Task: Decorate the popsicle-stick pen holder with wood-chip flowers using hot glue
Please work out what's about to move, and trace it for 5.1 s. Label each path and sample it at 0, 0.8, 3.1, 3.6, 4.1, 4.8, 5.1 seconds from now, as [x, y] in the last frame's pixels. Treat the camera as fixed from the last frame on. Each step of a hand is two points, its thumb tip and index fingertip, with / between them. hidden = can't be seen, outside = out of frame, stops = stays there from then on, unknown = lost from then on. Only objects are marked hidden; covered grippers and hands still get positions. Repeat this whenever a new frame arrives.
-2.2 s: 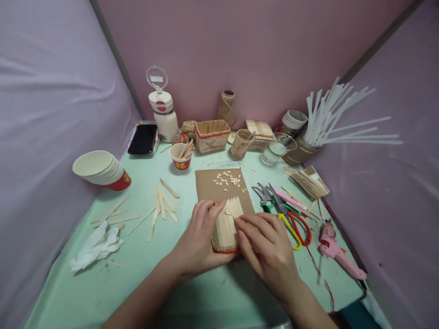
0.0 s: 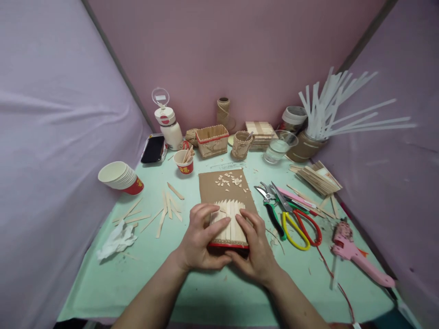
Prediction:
left hand: [230, 257]/[230, 221] [230, 248]/[231, 216] [210, 178]/[211, 181] [211, 178]/[212, 182] [214, 181]/[216, 183] [224, 186]/[225, 183] [224, 187]/[225, 184]

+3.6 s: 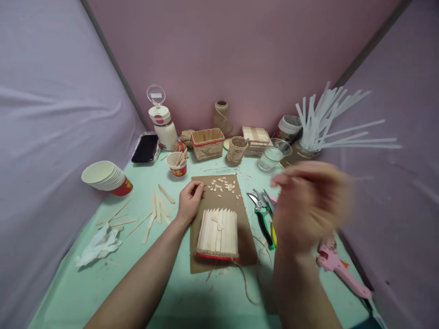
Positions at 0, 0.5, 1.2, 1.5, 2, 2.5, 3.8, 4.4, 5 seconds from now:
left hand: [204, 184]/[204, 187] [207, 187]/[208, 189] [216, 193]/[217, 190] [216, 193]/[217, 190] [213, 188]/[212, 188] [213, 188]/[212, 187] [219, 193]/[219, 191] stops

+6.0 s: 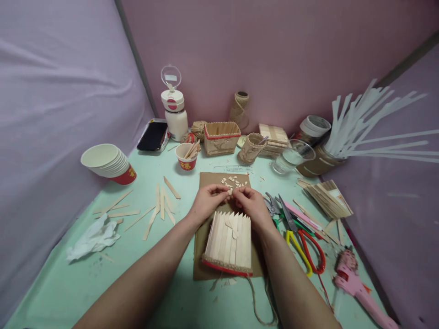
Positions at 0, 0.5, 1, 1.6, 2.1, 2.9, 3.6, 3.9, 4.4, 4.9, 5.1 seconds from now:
small wood-chip petal: [232, 192] [231, 192] [231, 191] [241, 190] hidden hidden hidden hidden hidden hidden hidden
small wood-chip petal: hidden hidden hidden hidden hidden hidden [236, 181] [234, 186] [231, 189] stops
right hand: [233, 189]/[233, 195] [231, 191]/[232, 195] [232, 191]/[232, 195] [241, 190]/[239, 194] [249, 186]/[244, 185] [249, 188]/[242, 186] [239, 182]/[237, 186] [237, 185]/[234, 185] [232, 189]/[230, 186] stops

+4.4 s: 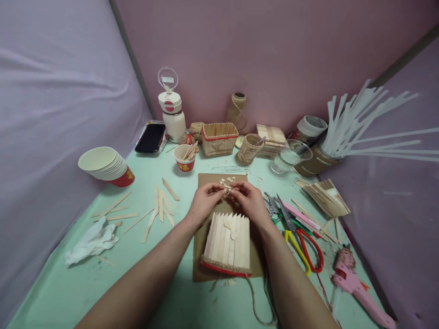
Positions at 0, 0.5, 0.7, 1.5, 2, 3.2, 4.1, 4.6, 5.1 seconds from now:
small wood-chip petal: [229, 190] [227, 191] [227, 191] [227, 191] [227, 191] [245, 185] hidden hidden hidden
right hand: [231, 190]/[229, 187] [229, 190]/[227, 189] [228, 190]/[229, 190] [228, 190]/[228, 190] [228, 190]/[228, 190] [247, 187]/[244, 187] [255, 185]/[251, 185] [240, 181]/[238, 184] [233, 181]/[232, 185]

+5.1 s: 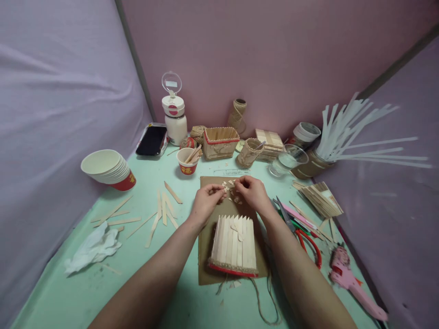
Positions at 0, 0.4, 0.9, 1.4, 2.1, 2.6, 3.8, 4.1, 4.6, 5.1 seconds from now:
small wood-chip petal: [234, 184] [229, 191] [229, 191] [229, 191] [234, 197] hidden hidden hidden hidden hidden
right hand: [235, 184]/[234, 187] [230, 190]/[231, 194] [229, 189]/[231, 194] [230, 190]/[231, 194] [236, 197]/[238, 202] [256, 185]/[253, 185] [254, 189]/[250, 190] [255, 193]/[252, 194] [250, 192]/[247, 193] [243, 188]/[241, 191]

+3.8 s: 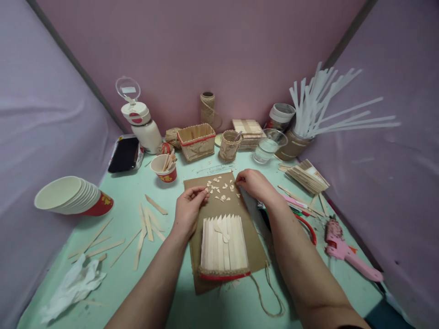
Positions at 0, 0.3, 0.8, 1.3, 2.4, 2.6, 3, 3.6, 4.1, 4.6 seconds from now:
small wood-chip petal: hidden hidden hidden hidden [214, 186] [209, 185] [206, 188] stops
right hand: [240, 183]/[236, 185] [242, 187]/[239, 188] [236, 187]/[234, 189] [228, 184]/[226, 188] [217, 187]/[215, 189] [212, 184]/[210, 186] [205, 188]/[208, 189] stops

